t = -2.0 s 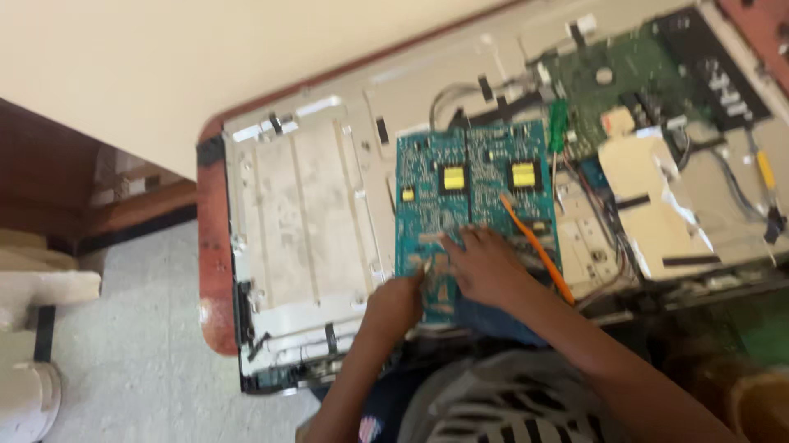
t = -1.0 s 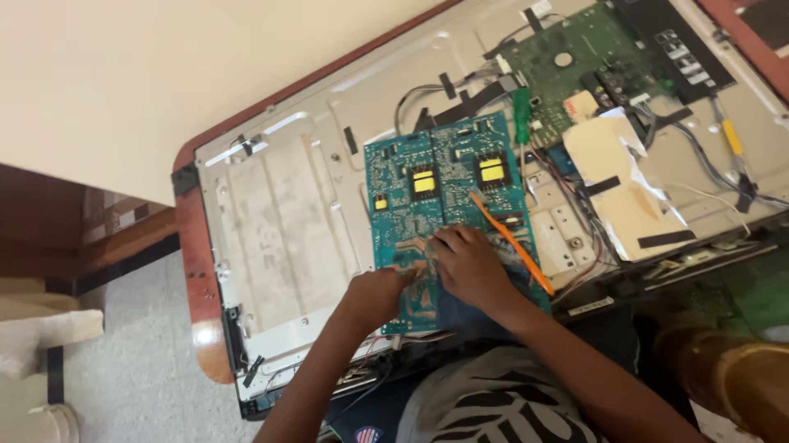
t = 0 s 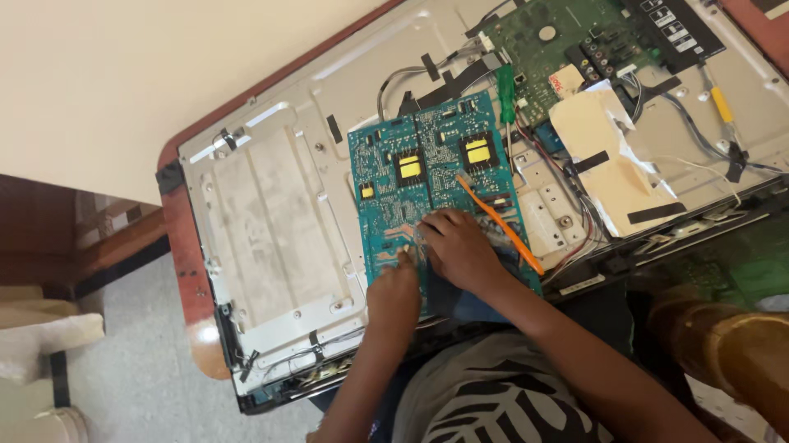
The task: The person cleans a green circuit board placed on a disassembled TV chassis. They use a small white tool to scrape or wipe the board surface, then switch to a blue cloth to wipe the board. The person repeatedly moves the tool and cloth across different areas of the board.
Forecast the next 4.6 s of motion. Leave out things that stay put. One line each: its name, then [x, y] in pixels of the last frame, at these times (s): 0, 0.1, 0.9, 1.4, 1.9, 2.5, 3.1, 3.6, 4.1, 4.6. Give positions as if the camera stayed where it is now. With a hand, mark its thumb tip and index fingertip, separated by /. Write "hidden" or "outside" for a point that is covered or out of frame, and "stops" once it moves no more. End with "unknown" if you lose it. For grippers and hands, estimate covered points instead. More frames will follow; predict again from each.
orange toothbrush: [502, 224] [502, 224] [502, 224] [502, 224] [502, 224] [502, 224] [505, 206] [513, 222] [507, 224] [463, 263]
small red and white scraper tool: [403, 256] [408, 263] [410, 260] [407, 265] [405, 267] [412, 275] [354, 312] [355, 317] [374, 302] [373, 323]
dark blue cloth: [466, 295] [467, 300] [467, 296] [464, 296] [460, 295] [460, 298] [472, 276] [459, 289] [447, 287] [447, 287]
left hand: [407, 286]/[398, 257] [414, 287]/[401, 261] [412, 288]/[407, 266] [407, 280]/[406, 273] [407, 287]/[405, 276] [422, 280]/[412, 268] [369, 328]/[348, 310] [367, 324]/[343, 305] [389, 320]/[365, 299] [380, 325]/[371, 318]
right hand: [430, 250]/[420, 230] [431, 249]/[420, 229] [432, 251]/[422, 237] [428, 247]/[419, 237] [422, 246]/[414, 236] [422, 245]/[410, 231] [500, 252]/[487, 230] [466, 274]/[467, 245] [511, 238]/[510, 217] [474, 291]/[459, 263]

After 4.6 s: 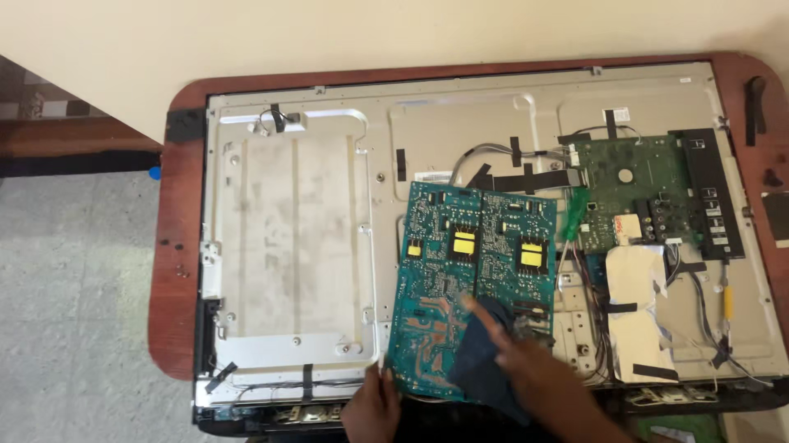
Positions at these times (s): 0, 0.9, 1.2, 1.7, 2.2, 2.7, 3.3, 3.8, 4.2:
orange toothbrush: [496, 332] [473, 352] [452, 380] [469, 362] [478, 319] [476, 342] [509, 284] [522, 279] [522, 279]
small red and white scraper tool: [381, 367] [384, 357] [381, 356] [380, 348] [383, 350] [380, 346] [397, 335] [441, 336] [464, 350]
left hand: [388, 371]/[380, 362] [397, 355]/[386, 363] [394, 357]/[384, 361] [391, 353]/[383, 359] [386, 353]/[382, 346] [385, 354]/[374, 337] [410, 348]/[398, 327] [439, 320]/[442, 330] [440, 328]/[443, 334]
right hand: [504, 360]/[497, 330] [472, 385]/[462, 352] [462, 392]/[451, 359] [473, 375]/[451, 346] [485, 361]/[457, 327] [491, 359]/[461, 321] [512, 310]/[507, 283] [459, 345]/[440, 330] [460, 337]/[457, 334]

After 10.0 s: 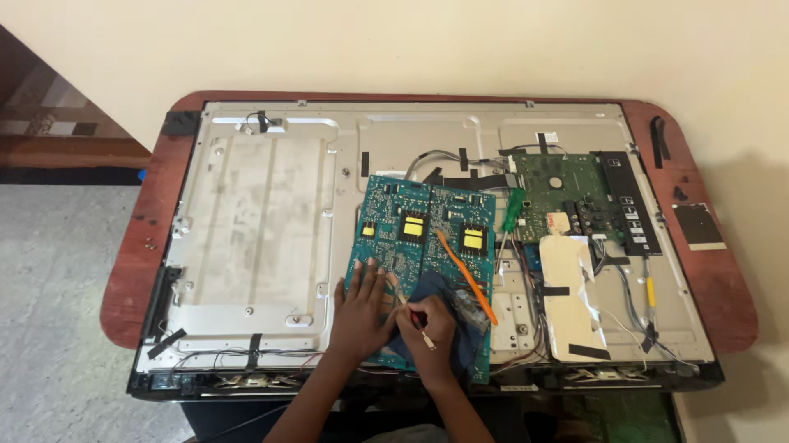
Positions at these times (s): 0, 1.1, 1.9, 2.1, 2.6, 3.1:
small red and white scraper tool: [415, 320] [419, 318] [445, 317] [443, 321] [422, 338] [422, 340]
left hand: [398, 311]/[382, 271] [396, 311]/[380, 271] [373, 316]/[360, 284] [390, 359]/[386, 325] [404, 378]/[412, 351] [404, 376]/[411, 352]
right hand: [404, 308]/[414, 311] [403, 306]/[410, 307] [422, 307]/[425, 299] [422, 315]/[420, 307] [410, 333]/[416, 324] [406, 324]/[412, 318]

